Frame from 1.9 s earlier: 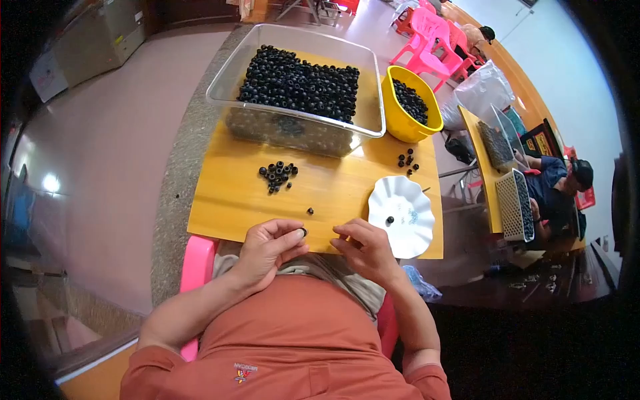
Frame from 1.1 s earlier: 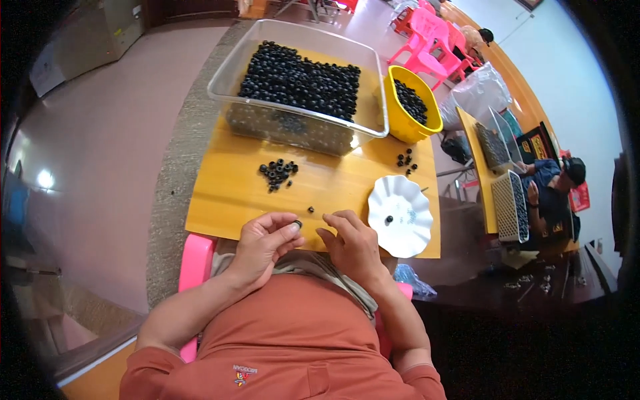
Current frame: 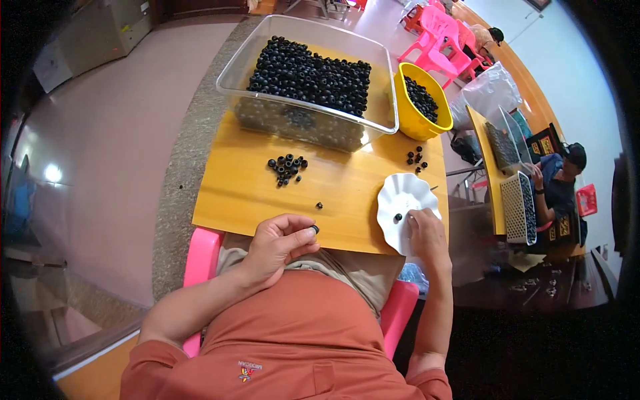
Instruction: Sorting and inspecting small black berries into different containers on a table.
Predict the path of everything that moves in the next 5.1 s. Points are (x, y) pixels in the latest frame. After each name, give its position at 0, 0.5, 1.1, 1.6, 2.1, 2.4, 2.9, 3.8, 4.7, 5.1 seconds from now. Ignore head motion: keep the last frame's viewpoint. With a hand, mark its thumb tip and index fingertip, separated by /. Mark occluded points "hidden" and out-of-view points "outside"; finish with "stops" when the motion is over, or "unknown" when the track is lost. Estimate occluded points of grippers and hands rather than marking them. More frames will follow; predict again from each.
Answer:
round black bead: (315, 229) (318, 233) (325, 243) (330, 255) (332, 265) (331, 262) (326, 245) (315, 228) stops
small black plug-shaped bead: (319, 205) (319, 205) (319, 205) (319, 205) (319, 205) (319, 205) (319, 205) hidden (328, 215) (324, 220)
left hand: (308, 231)/(310, 223) (309, 233)/(313, 227) (319, 245)/(323, 240) (326, 256)/(329, 246) (328, 269)/(328, 256) (328, 267)/(327, 255) (318, 245)/(318, 238) (312, 233)/(314, 225) stops
right hand: (414, 220)/(413, 217) (420, 224)/(421, 219) (406, 236)/(409, 235) (341, 256)/(345, 249) (336, 268)/(335, 261) (335, 267)/(331, 260) (330, 253)/(330, 238) (329, 209)/(331, 204) (330, 219)/(331, 211) (329, 222)/(329, 215)

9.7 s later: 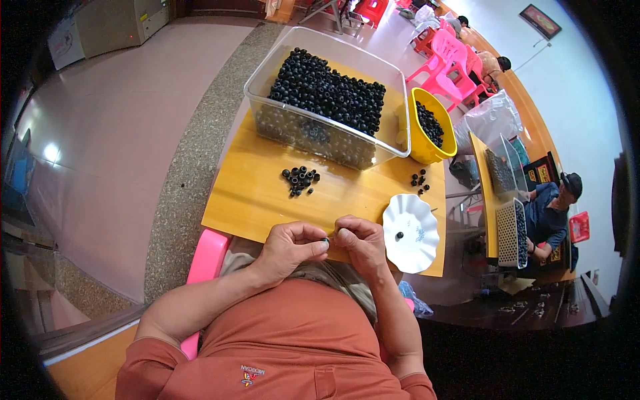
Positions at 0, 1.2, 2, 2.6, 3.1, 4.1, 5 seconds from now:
right hand: (341, 233)/(339, 226) (341, 228)/(337, 228) (335, 242)/(333, 237) (335, 245)/(330, 239) (332, 244)/(328, 238) (324, 252)/(328, 235) (326, 249)/(332, 231)

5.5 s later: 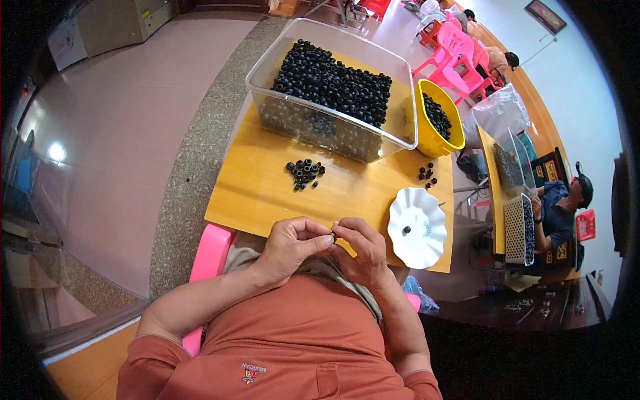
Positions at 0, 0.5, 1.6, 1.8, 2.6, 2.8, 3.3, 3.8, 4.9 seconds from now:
round black bead: (333, 236) (332, 232) (320, 222) (322, 223) (324, 231) (325, 231) (333, 244) (366, 245) hidden
left hand: (327, 239)/(329, 234) (327, 237)/(329, 231) (315, 224)/(317, 216) (314, 226)/(316, 217) (320, 232)/(322, 224) (321, 234)/(323, 226) (329, 248)/(331, 236) (335, 259)/(341, 247) (353, 318)/(365, 299)
right hand: (330, 245)/(337, 229) (331, 241)/(337, 225) (322, 280)/(324, 267) (398, 353)/(411, 352) unknown

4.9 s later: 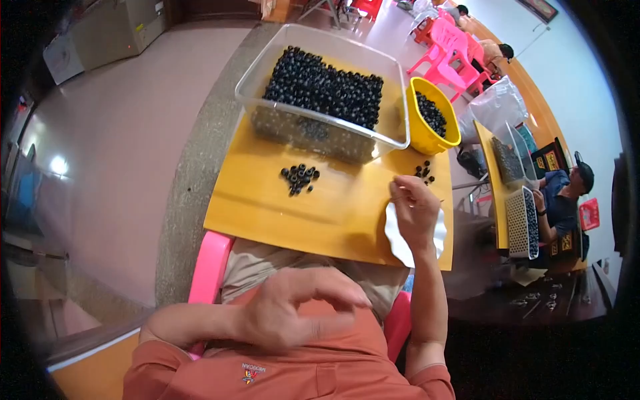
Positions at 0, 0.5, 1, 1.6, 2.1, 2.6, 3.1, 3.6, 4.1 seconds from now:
round black bead: (316, 174) (316, 174) (316, 174) (316, 174) (316, 174) (321, 177) (320, 234) (318, 239) (321, 240)
left hand: (346, 318)/(357, 300) (446, 369)/(376, 361) (338, 350)/(339, 345) (331, 287)/(331, 283) (327, 273)/(328, 268) (323, 259)/(324, 255) (314, 236)/(314, 229) (316, 243)/(317, 234) (314, 240)/(317, 234)
right hand: (393, 186)/(395, 180) (330, 194)/(332, 185) (317, 192)/(318, 183) (323, 198)/(326, 192) (324, 187)/(327, 179) (324, 183)/(327, 175) (324, 244)/(324, 229) (321, 249)/(323, 235) (320, 248)/(325, 237)

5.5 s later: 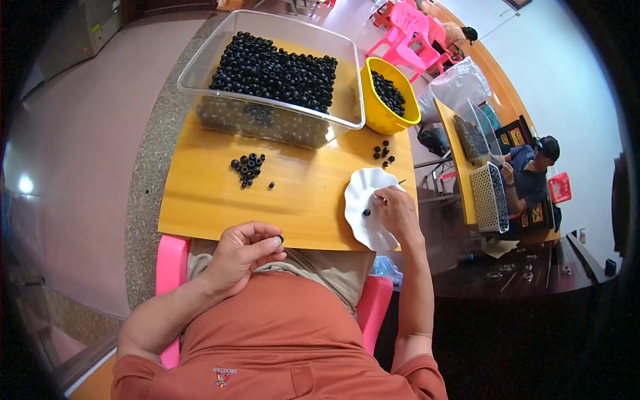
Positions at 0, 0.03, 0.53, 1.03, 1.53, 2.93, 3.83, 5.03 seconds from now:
round black bead: (280, 239) (280, 239) (280, 239) (283, 239) (283, 239) (293, 252) (291, 248) (283, 239)
left hand: (274, 241)/(277, 233) (274, 241)/(277, 233) (274, 241)/(277, 233) (277, 241)/(279, 234) (276, 241)/(281, 233) (285, 250)/(289, 246) (283, 249)/(287, 245) (277, 242)/(282, 232)
right hand: (382, 200)/(379, 194) (382, 200)/(379, 194) (381, 206)/(379, 200) (376, 214)/(376, 208) (321, 235)/(321, 228) (298, 256)/(298, 250) (294, 255)/(294, 245) (278, 191)/(276, 180)

